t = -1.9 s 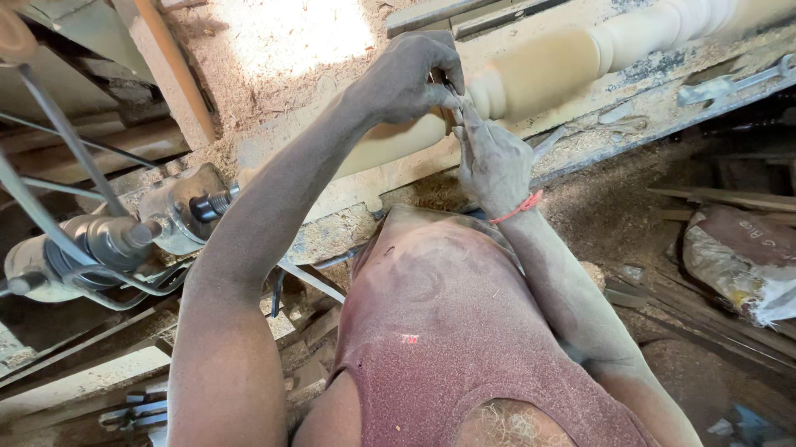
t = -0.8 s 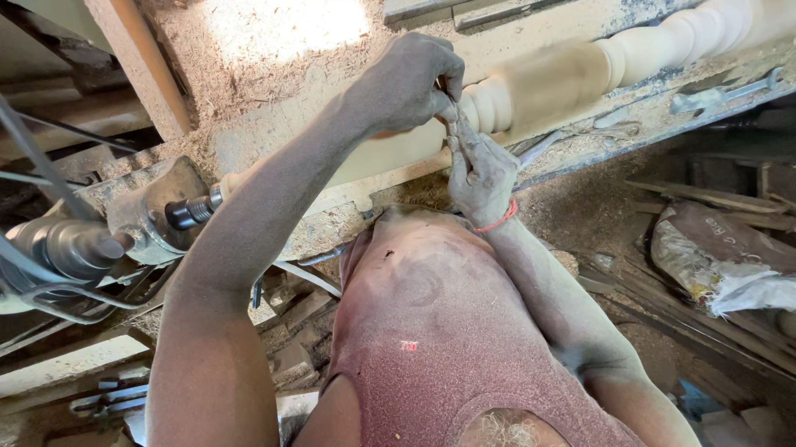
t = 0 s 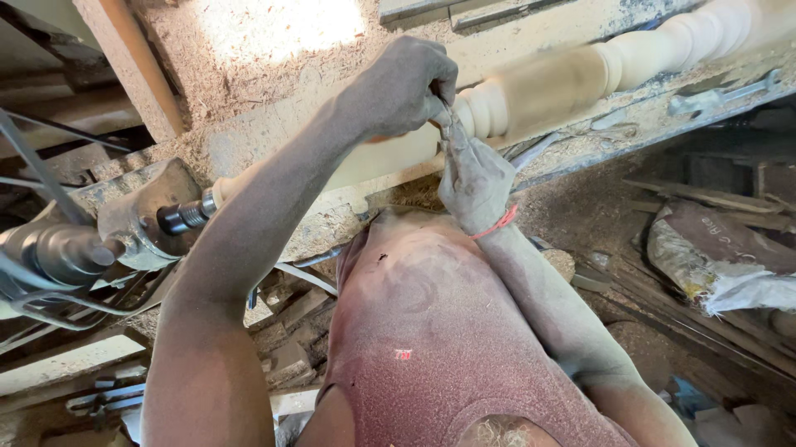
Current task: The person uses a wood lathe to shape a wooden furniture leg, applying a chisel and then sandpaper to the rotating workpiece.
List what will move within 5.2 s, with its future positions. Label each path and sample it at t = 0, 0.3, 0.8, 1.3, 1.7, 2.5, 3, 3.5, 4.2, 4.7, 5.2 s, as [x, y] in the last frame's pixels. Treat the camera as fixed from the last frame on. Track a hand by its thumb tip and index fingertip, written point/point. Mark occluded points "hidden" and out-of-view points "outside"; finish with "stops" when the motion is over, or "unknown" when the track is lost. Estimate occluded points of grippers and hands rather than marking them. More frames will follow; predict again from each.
folded piece of sandpaper: [444, 112] [444, 109] [445, 111] [441, 112] [430, 116] [419, 124] [422, 124] [426, 125] [419, 117] [421, 114] [461, 99]
left hand: [449, 107]/[441, 102] [443, 100]/[441, 101] [435, 99]/[441, 99] [433, 103]/[434, 97] [426, 114]/[425, 111] [435, 134]/[421, 119] [431, 131]/[419, 115] [431, 131]/[422, 114] [431, 133]/[416, 119] [429, 128]/[416, 113] [461, 89]/[453, 77]
right hand: [450, 151]/[454, 112] [452, 156]/[455, 114] [452, 155]/[452, 118] [443, 161]/[445, 115] [440, 161]/[437, 122] [426, 153]/[419, 124] [427, 152]/[422, 124] [429, 155]/[419, 122] [438, 164]/[429, 120] [439, 166]/[429, 118] [478, 126]/[474, 96]

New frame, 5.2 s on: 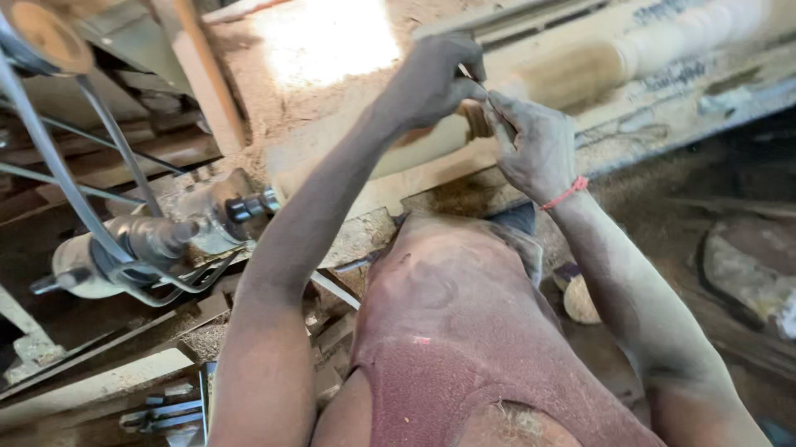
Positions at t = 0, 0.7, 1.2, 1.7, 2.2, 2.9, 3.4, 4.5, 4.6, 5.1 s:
folded piece of sandpaper: [483, 99] [473, 108] [476, 112] [470, 119] [469, 124] [461, 120] [458, 117] stops
left hand: [483, 92]/[475, 82] [473, 107]/[470, 98] [475, 107]/[473, 103] [466, 114]/[466, 104] [462, 117]/[462, 112] [458, 113]/[449, 111] [458, 116]/[444, 113] [452, 108]/[440, 114] stops
right hand: [500, 121]/[494, 95] [480, 141]/[483, 98] [482, 142]/[483, 104] [471, 149]/[473, 127] [466, 153]/[466, 124] [467, 146]/[462, 122] [467, 135]/[465, 130] [475, 120]/[467, 115] [484, 118]/[467, 112] [485, 117]/[465, 110]

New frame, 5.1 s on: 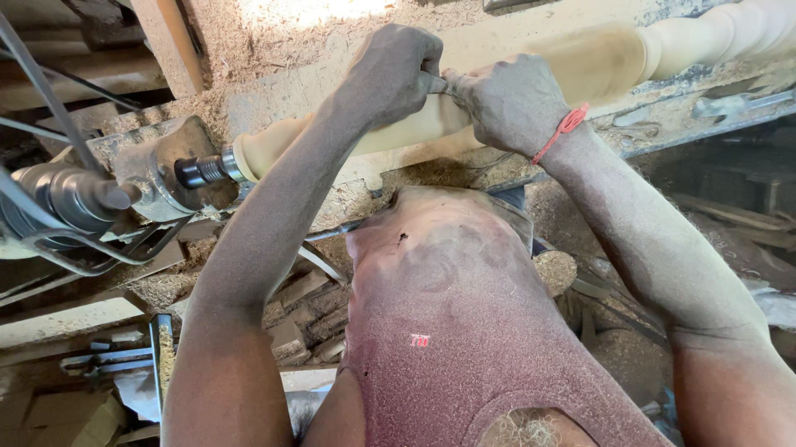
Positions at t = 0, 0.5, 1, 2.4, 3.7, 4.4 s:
folded piece of sandpaper: [446, 84] [441, 83] [438, 79] [431, 84] [407, 87] [391, 95]
left hand: [441, 81]/[420, 83] [437, 82]/[415, 80] [414, 66]/[416, 79] [425, 80]/[408, 85] [398, 82]/[385, 92] [380, 92]/[373, 87]
right hand: [478, 96]/[455, 82] [479, 96]/[443, 74] [475, 94]/[442, 75] [472, 100]/[453, 92] [438, 99]/[426, 87] [416, 122]/[398, 74]

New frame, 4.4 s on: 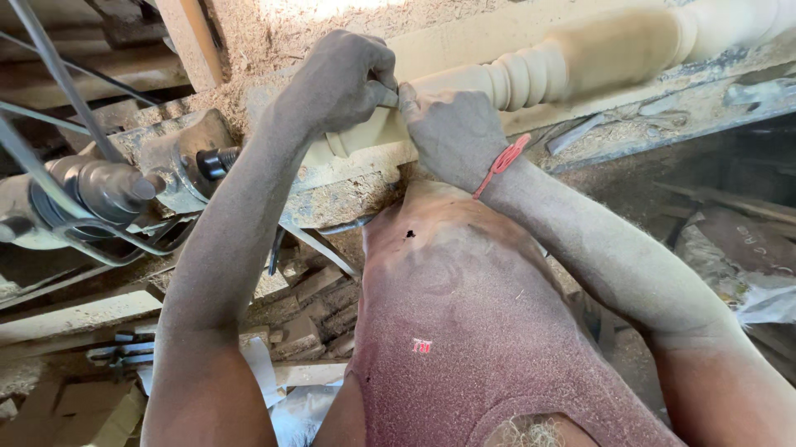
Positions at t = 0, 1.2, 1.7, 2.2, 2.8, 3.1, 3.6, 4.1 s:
folded piece of sandpaper: [400, 97] [416, 89] [429, 83] [460, 81] [449, 83] [445, 83] [419, 90] [397, 94]
left hand: [389, 94]/[381, 90] [402, 80]/[399, 77] [420, 80]/[414, 70] [449, 69]/[444, 66] [439, 76]/[433, 70] [433, 77]/[421, 75] [409, 84]/[393, 89] [382, 90]/[378, 88]
right hand: [426, 124]/[407, 76] [421, 140]/[426, 84] [430, 138]/[440, 77] [460, 124]/[468, 71] [459, 129]/[455, 76] [457, 130]/[447, 76] [440, 127]/[423, 77] [422, 135]/[402, 83]

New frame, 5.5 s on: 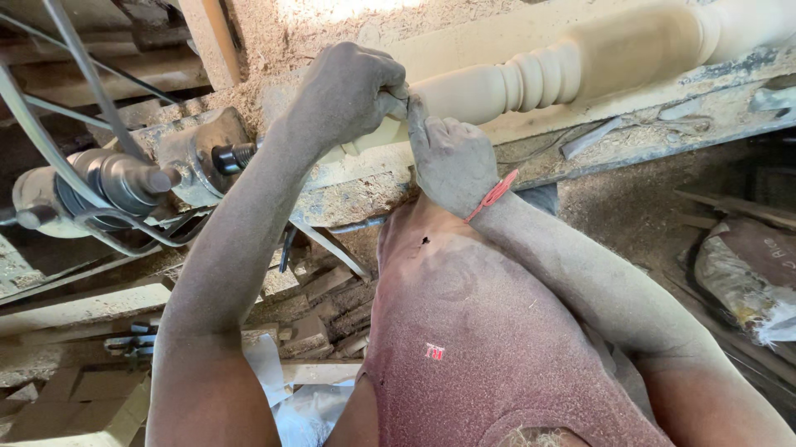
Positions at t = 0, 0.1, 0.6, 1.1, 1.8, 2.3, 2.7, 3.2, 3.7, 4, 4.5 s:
folded piece of sandpaper: [409, 103] [416, 103] [444, 103] [463, 100] [495, 100] [512, 100] [478, 100] [447, 108] [438, 109] [431, 108] [427, 105]
left hand: [393, 96]/[395, 94] [396, 97]/[400, 93] [420, 95]/[432, 89] [440, 82]/[452, 86] [485, 78]/[484, 82] [502, 76]/[501, 82] [466, 81]/[472, 84] [433, 92]/[439, 91] [425, 94]/[427, 94] [424, 96]/[420, 93] [419, 97]/[417, 92]
right hand: [426, 150]/[417, 96] [429, 152]/[422, 99] [451, 156]/[450, 106] [468, 152]/[469, 95] [499, 136]/[503, 86] [512, 135]/[517, 88] [485, 150]/[490, 91] [458, 154]/[453, 101] [449, 155]/[445, 102] [440, 160]/[440, 99] [438, 157]/[433, 101]

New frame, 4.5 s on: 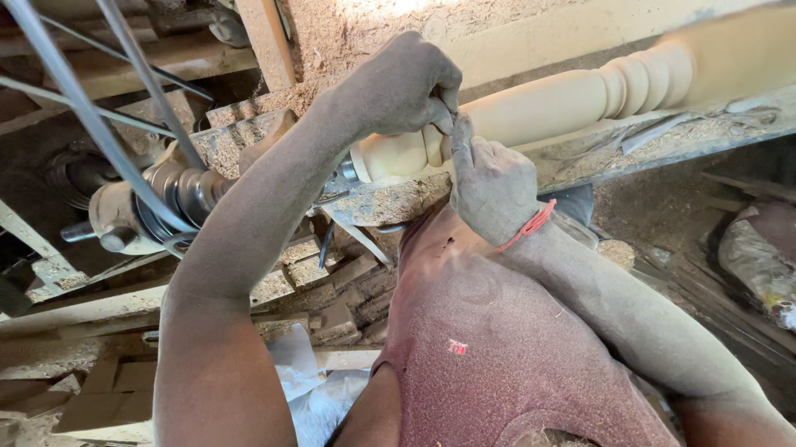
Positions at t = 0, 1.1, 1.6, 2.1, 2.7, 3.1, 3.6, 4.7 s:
folded piece of sandpaper: [455, 120] [462, 117] [466, 117] [471, 117] [475, 110] [516, 128] [563, 161] [489, 153]
left hand: [447, 112]/[446, 107] [449, 107]/[451, 105] [452, 96]/[448, 109] [445, 95]/[452, 107] [464, 107]/[455, 107] [454, 100]/[474, 68] [454, 126]/[461, 95] [483, 154]/[507, 122]
right hand: [464, 173]/[461, 116] [470, 168]/[468, 109] [475, 163]/[467, 117] [480, 163]/[474, 104] [486, 161]/[482, 99] [522, 158]/[520, 131] [592, 183]/[554, 163] [513, 168]/[482, 169]

